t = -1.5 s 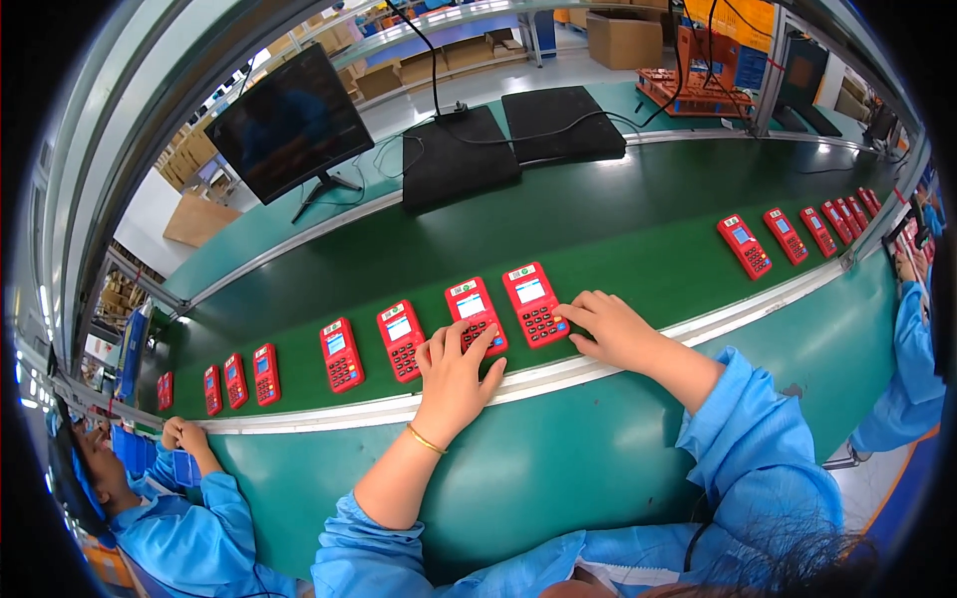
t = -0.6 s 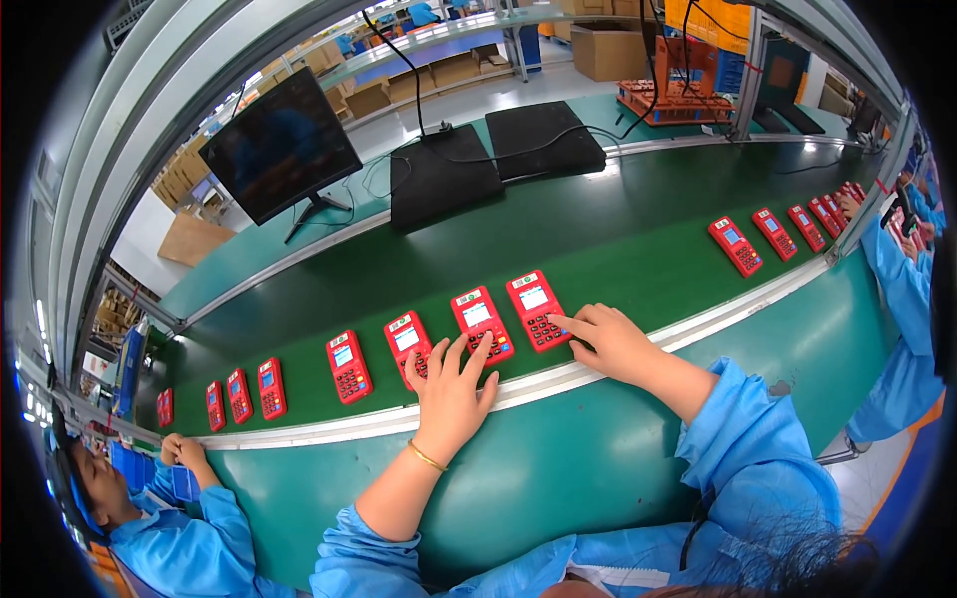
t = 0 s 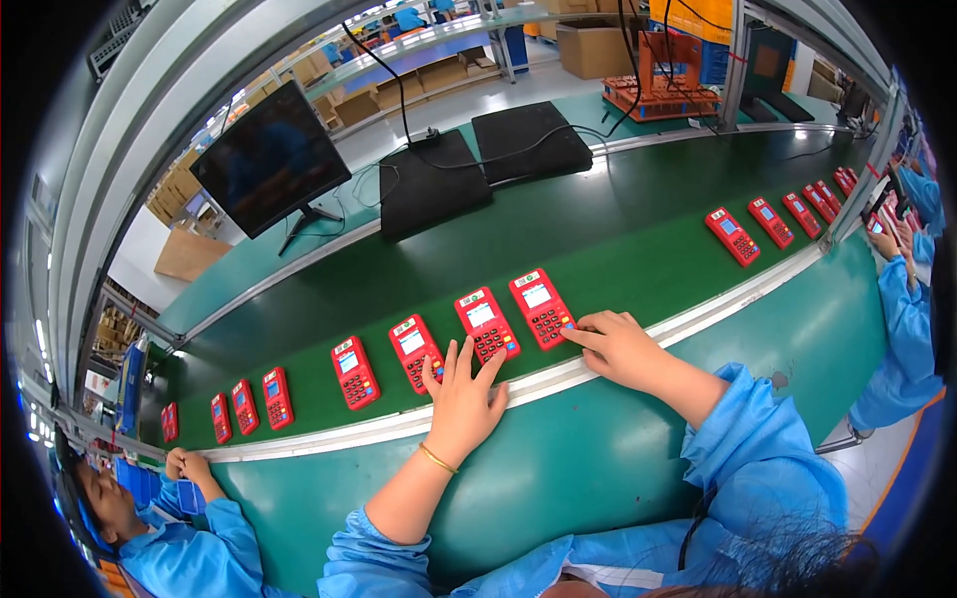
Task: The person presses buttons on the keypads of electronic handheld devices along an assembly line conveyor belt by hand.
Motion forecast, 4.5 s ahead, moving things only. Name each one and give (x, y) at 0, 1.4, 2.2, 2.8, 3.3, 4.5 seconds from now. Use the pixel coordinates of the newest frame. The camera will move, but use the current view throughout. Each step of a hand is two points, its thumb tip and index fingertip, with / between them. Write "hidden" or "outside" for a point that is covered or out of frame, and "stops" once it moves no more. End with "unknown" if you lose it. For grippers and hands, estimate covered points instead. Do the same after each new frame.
left hand: (500, 386)/(500, 350) (385, 414)/(367, 380) (385, 417)/(368, 386) (379, 418)/(369, 393) (354, 426)/(327, 391) (280, 431)/(262, 409)
right hand: (587, 353)/(566, 332) (465, 373)/(448, 357) (455, 378)/(445, 366) (461, 385)/(452, 374) (474, 365)/(463, 355) (442, 389)/(442, 424)

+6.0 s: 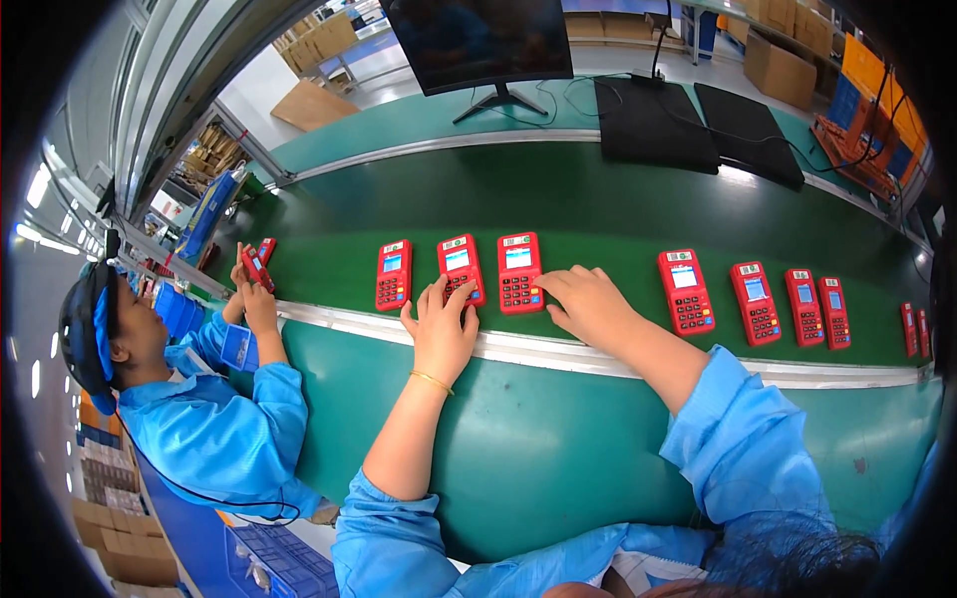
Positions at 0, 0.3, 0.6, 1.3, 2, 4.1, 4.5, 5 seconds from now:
left hand: (469, 311)/(470, 286) (457, 312)/(450, 277) (405, 314)/(392, 283) (416, 300)/(367, 273) (391, 278)/(347, 272) (376, 278)/(340, 269) (416, 286)/(369, 255) (460, 289)/(410, 240)
right hand: (553, 309)/(540, 281) (554, 310)/(543, 283) (549, 312)/(539, 285) (626, 548)/(594, 565) outside (731, 290)/(756, 268) (602, 299)/(609, 253) (588, 314)/(569, 281)

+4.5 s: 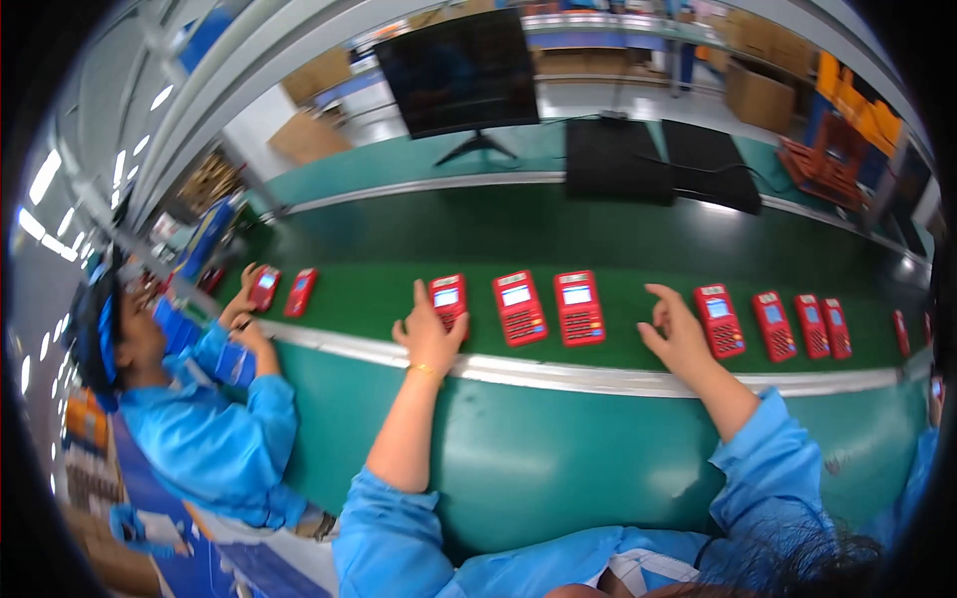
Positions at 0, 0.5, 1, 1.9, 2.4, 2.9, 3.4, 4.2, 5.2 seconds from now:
left hand: (464, 318)/(415, 285) (510, 321)/(463, 272) (543, 329)/(513, 263) (533, 360)/(534, 317) (530, 365)/(537, 319) (525, 359)/(531, 315) (527, 343)/(536, 312) (526, 344)/(538, 310) (518, 360)/(532, 327)
right hand: (643, 331)/(650, 289) (630, 345)/(613, 315) (620, 345)/(609, 311) (619, 354)/(606, 316) (617, 358)/(601, 325) (614, 355)/(602, 319) (606, 348)/(598, 323) (614, 346)/(602, 322) (614, 355)/(598, 335)

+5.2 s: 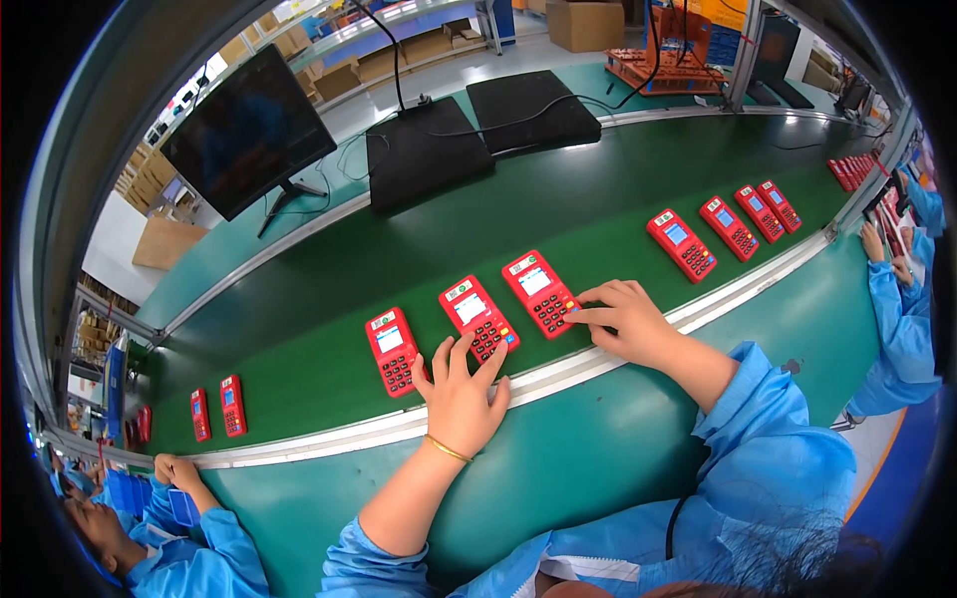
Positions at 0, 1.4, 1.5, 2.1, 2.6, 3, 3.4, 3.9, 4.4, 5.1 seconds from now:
left hand: (501, 384)/(499, 343) (324, 355)/(300, 328) (315, 354)/(293, 334) (316, 357)/(297, 339) (313, 362)/(294, 344) (306, 362)/(287, 344) (275, 407)/(246, 389) (262, 427)/(249, 410) (228, 427)/(204, 417) (232, 422)/(214, 412)
right hand: (595, 329)/(571, 318) (456, 371)/(428, 362) (456, 366)/(433, 358) (452, 386)/(430, 380) (445, 376)/(425, 368) (451, 384)/(431, 375) (448, 396)/(417, 385) (429, 419)/(402, 415) (423, 419)/(401, 415) (421, 414)/(398, 411)

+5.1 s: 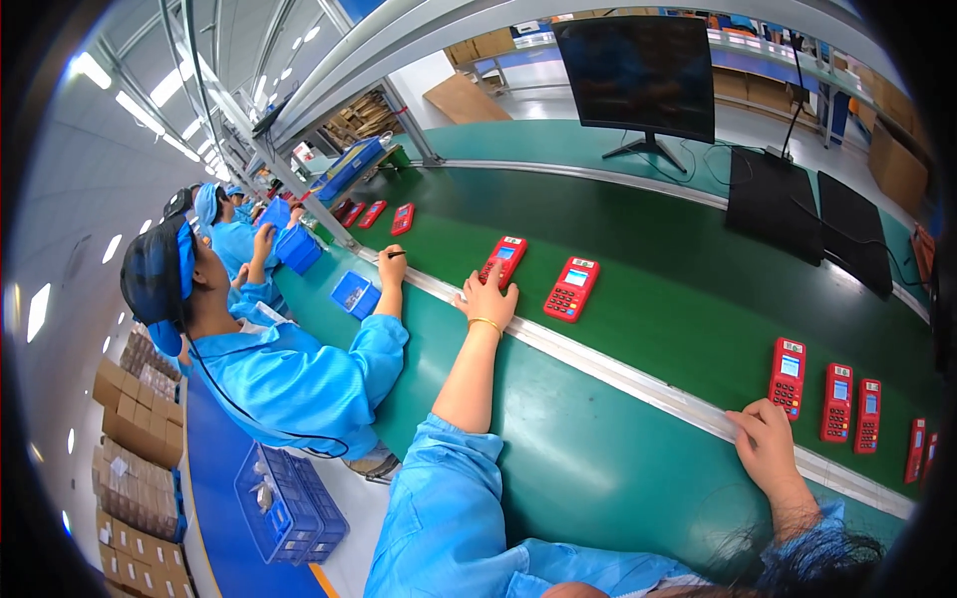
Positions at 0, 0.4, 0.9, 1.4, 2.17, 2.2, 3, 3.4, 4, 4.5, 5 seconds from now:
red handheld payment terminal: (502, 262) (528, 264) (574, 277) (649, 306) (642, 299) (642, 300) (633, 306) stops
red handheld payment terminal: (571, 289) (571, 289) (601, 301) (679, 328) stops
left hand: (512, 289)/(498, 266) (536, 282)/(502, 241) (578, 302)/(552, 251) (655, 333)/(633, 274) (645, 329)/(622, 274) (646, 330)/(622, 274) (620, 360)/(621, 301) (616, 358)/(622, 316) (617, 358)/(636, 324) stops
right hand: (743, 433)/(734, 418) (736, 424)/(728, 409) (721, 415)/(711, 394) (677, 380)/(685, 319) (678, 365)/(675, 340) (679, 365)/(676, 340) (697, 387)/(697, 354) (696, 381)/(697, 345) (695, 385)/(691, 351) stops

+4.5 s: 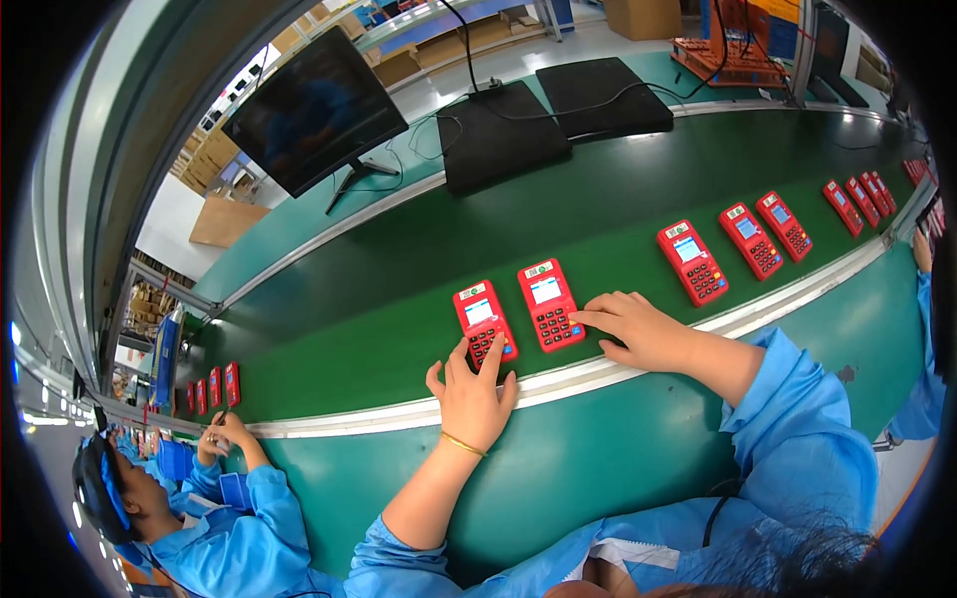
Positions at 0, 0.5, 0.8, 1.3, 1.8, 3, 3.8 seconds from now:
left hand: (507, 378)/(500, 337) (511, 374)/(504, 331) (507, 389)/(499, 343) (511, 375)/(505, 334) (512, 386)/(504, 339) (496, 371)/(494, 335) (520, 473)/(526, 435)
right hand: (605, 346)/(573, 319) (606, 343)/(576, 318) (609, 351)/(580, 320) (604, 344)/(577, 314) (606, 349)/(577, 317) (597, 349)/(569, 323) (639, 416)/(641, 364)

